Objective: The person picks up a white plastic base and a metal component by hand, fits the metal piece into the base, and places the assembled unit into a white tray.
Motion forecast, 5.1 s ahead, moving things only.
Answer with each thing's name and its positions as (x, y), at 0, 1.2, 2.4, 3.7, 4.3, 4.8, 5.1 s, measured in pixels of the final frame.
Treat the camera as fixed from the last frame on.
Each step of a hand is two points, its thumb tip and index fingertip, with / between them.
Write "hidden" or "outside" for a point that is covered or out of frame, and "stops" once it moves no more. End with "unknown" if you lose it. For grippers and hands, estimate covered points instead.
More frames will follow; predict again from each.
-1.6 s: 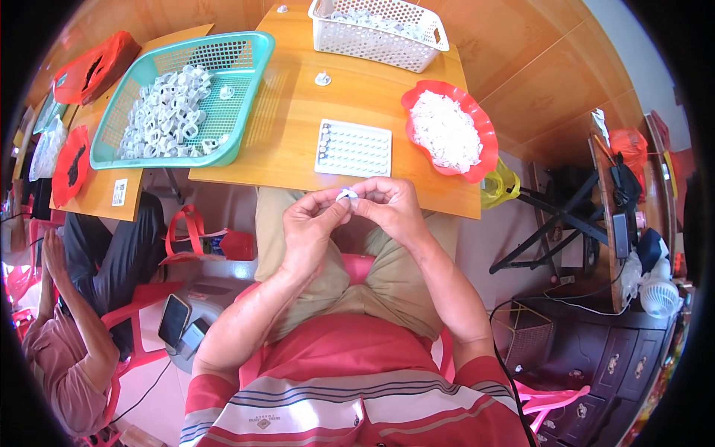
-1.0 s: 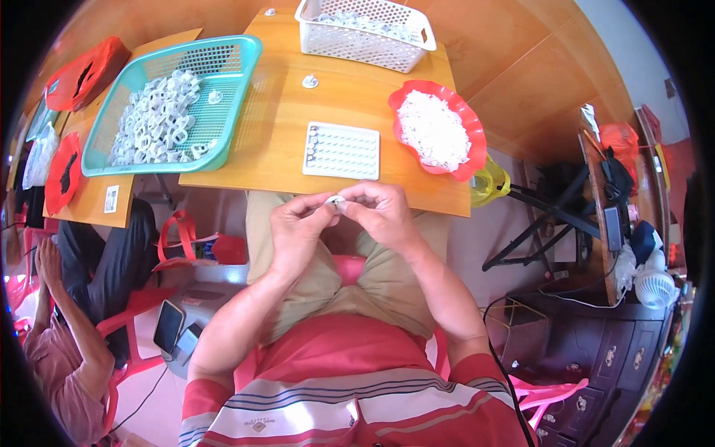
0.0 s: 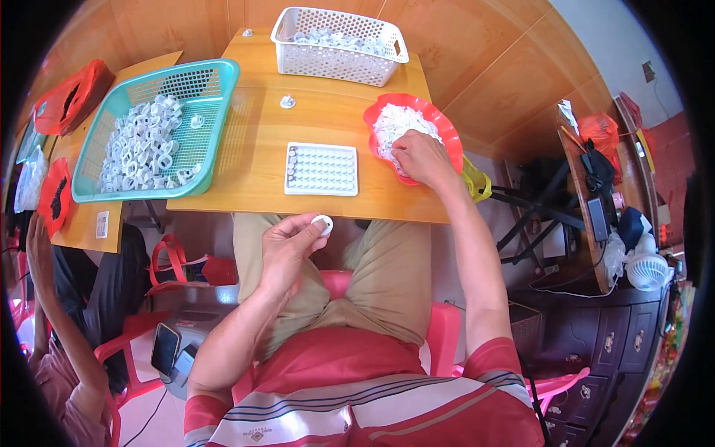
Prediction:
round white plastic base: (322, 225) hidden (329, 221) (333, 226) (333, 228) (337, 49) hidden
small white plastic insert: hidden (406, 148) (333, 224) (335, 227) (334, 228) hidden hidden
right hand: (399, 154)/(400, 149) (408, 151)/(406, 144) (340, 223)/(337, 216) (339, 222)/(337, 218) (345, 223)/(337, 222) (345, 234)/(337, 229) (347, 234)/(341, 229)

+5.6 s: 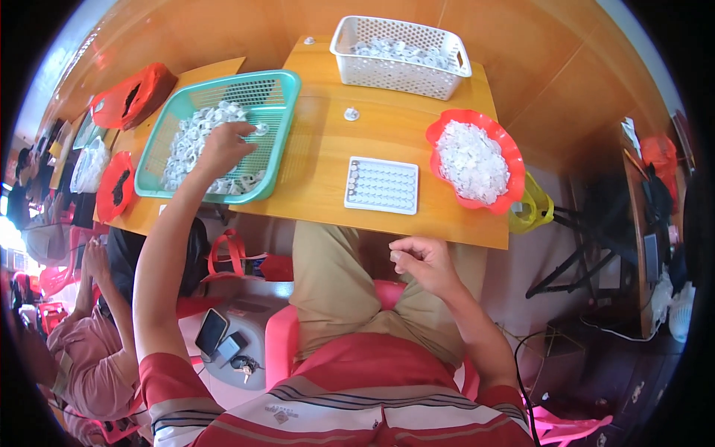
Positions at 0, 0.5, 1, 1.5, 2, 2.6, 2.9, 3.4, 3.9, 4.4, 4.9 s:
round white plastic base: (261, 129) (261, 129) (263, 134) (257, 123) (304, 211) (323, 220) (328, 221) (328, 224) (333, 232) (337, 237) (339, 236)
left hand: (253, 146)/(252, 131) (259, 162)/(260, 154) (258, 138)/(256, 129) (257, 131)/(258, 130) (295, 215)/(303, 203) (312, 227)/(318, 203) (316, 229)/(323, 208) (319, 229)/(326, 214) (331, 233)/(334, 215) (337, 237)/(338, 225) (337, 238)/(337, 225)
right hand: (396, 255)/(390, 249) (396, 257)/(391, 250) (395, 255)/(389, 250) (397, 229)/(395, 223) (371, 167)/(357, 158) (376, 165)/(371, 164) (379, 166)/(373, 165) (386, 169)/(380, 170) (395, 175)/(387, 170) (389, 184)/(387, 180) (385, 189)/(383, 185)

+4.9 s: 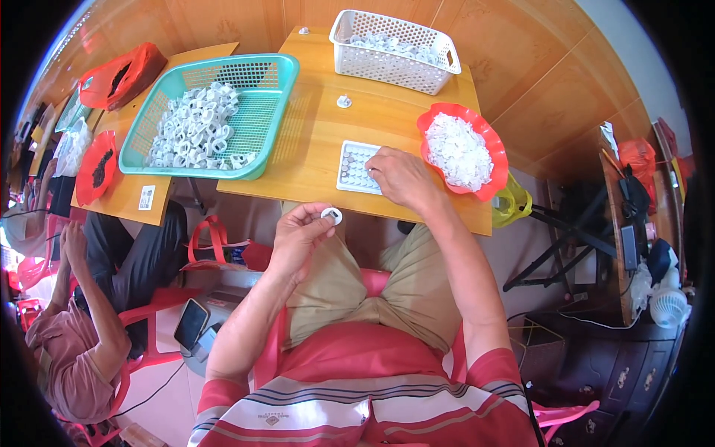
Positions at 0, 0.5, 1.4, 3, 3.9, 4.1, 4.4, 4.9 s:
round white plastic base: (332, 216) (334, 208) (349, 209) (357, 215) (348, 211) (345, 211) (345, 215) (351, 215)
small round metal piece: hidden (343, 206) (352, 210) (356, 214) (349, 211) stops
left hand: (329, 219)/(329, 206) (334, 210)/(330, 197) (346, 216)/(346, 201) (348, 223)/(352, 210) stops
right hand: (375, 173)/(372, 170) (352, 206)/(352, 201) (359, 209)/(357, 201) (360, 216)/(365, 209) (360, 213)/(361, 209) (356, 217)/(355, 213) (357, 215)/(358, 211) (357, 213)/(358, 205)

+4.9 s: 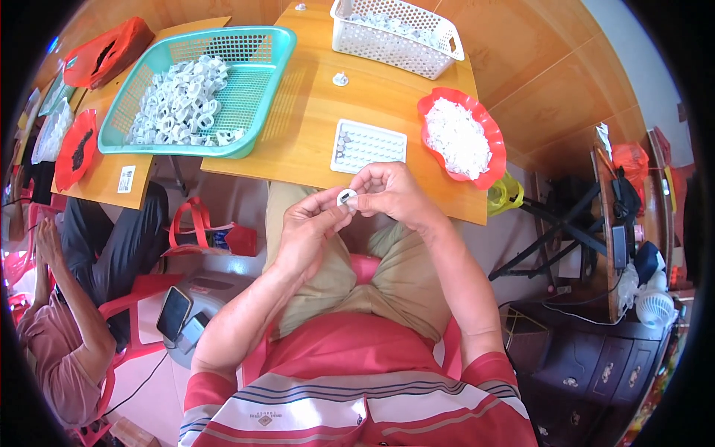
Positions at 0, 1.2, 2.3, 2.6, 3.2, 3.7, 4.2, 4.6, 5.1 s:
small round metal piece: hidden (361, 137) (344, 198) (341, 197) (340, 200) hidden hidden hidden hidden
right hand: (354, 197)/(355, 189) (364, 141)/(364, 134) (353, 201)/(352, 196) (352, 201)/(351, 197) (350, 201)/(348, 198) (348, 202)/(351, 196) (350, 201)/(353, 194) (349, 201)/(353, 195) (350, 204)/(351, 202)

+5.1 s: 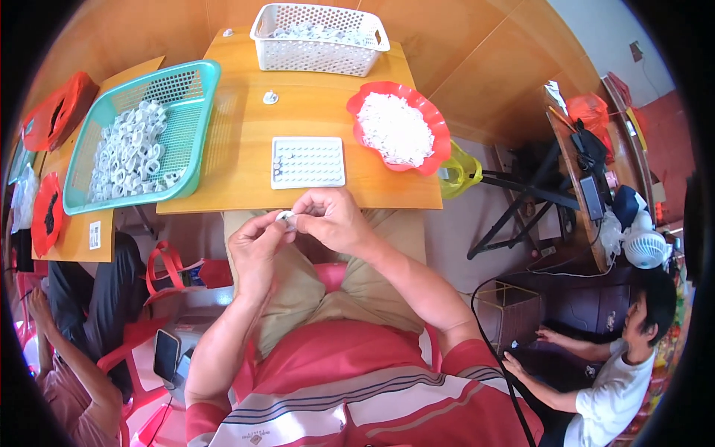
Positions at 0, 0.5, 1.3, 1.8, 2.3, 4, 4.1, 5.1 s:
round white plastic base: (286, 219) (298, 224) (293, 229) (294, 230) (295, 230) (307, 232) (307, 232) (330, 228)
small white plastic insert: hidden hidden hidden hidden hidden (407, 137) (408, 136) (426, 154)
left hand: (280, 221)/(281, 212) (293, 225)/(294, 215) (288, 229)/(288, 218) (289, 230)/(289, 219) (290, 230)/(289, 219) (302, 232)/(303, 222) (302, 231)/(303, 222) (326, 228)/(327, 218)
right hand: (295, 219)/(296, 216) (394, 148)/(391, 137) (387, 152)/(382, 148) (388, 149)/(383, 148) (386, 145)/(389, 145) (409, 140)/(405, 135) (408, 141)/(404, 136) (429, 158)/(425, 155)

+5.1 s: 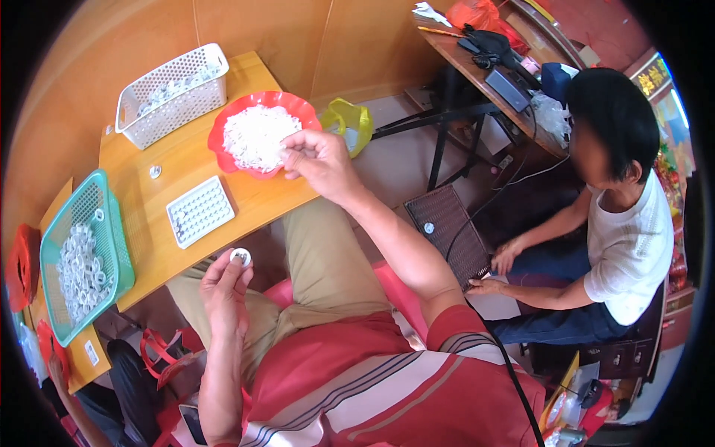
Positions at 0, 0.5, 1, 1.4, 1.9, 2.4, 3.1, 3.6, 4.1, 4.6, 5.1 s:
small white plastic insert: (281, 149) (364, 94) (269, 185) (251, 241) (248, 254) stops
left hand: (235, 260)/(234, 250) (238, 262)/(236, 252) (242, 262)/(242, 251) (244, 261)/(241, 247) (244, 263)/(239, 247) (244, 262)/(239, 247) (249, 264)/(241, 249) stops
right hand: (284, 151)/(282, 150) (367, 97)/(364, 90) (275, 187)/(269, 179) (254, 238)/(250, 233) (254, 251)/(251, 248) (252, 251)/(247, 248) (253, 250)/(250, 250) stops

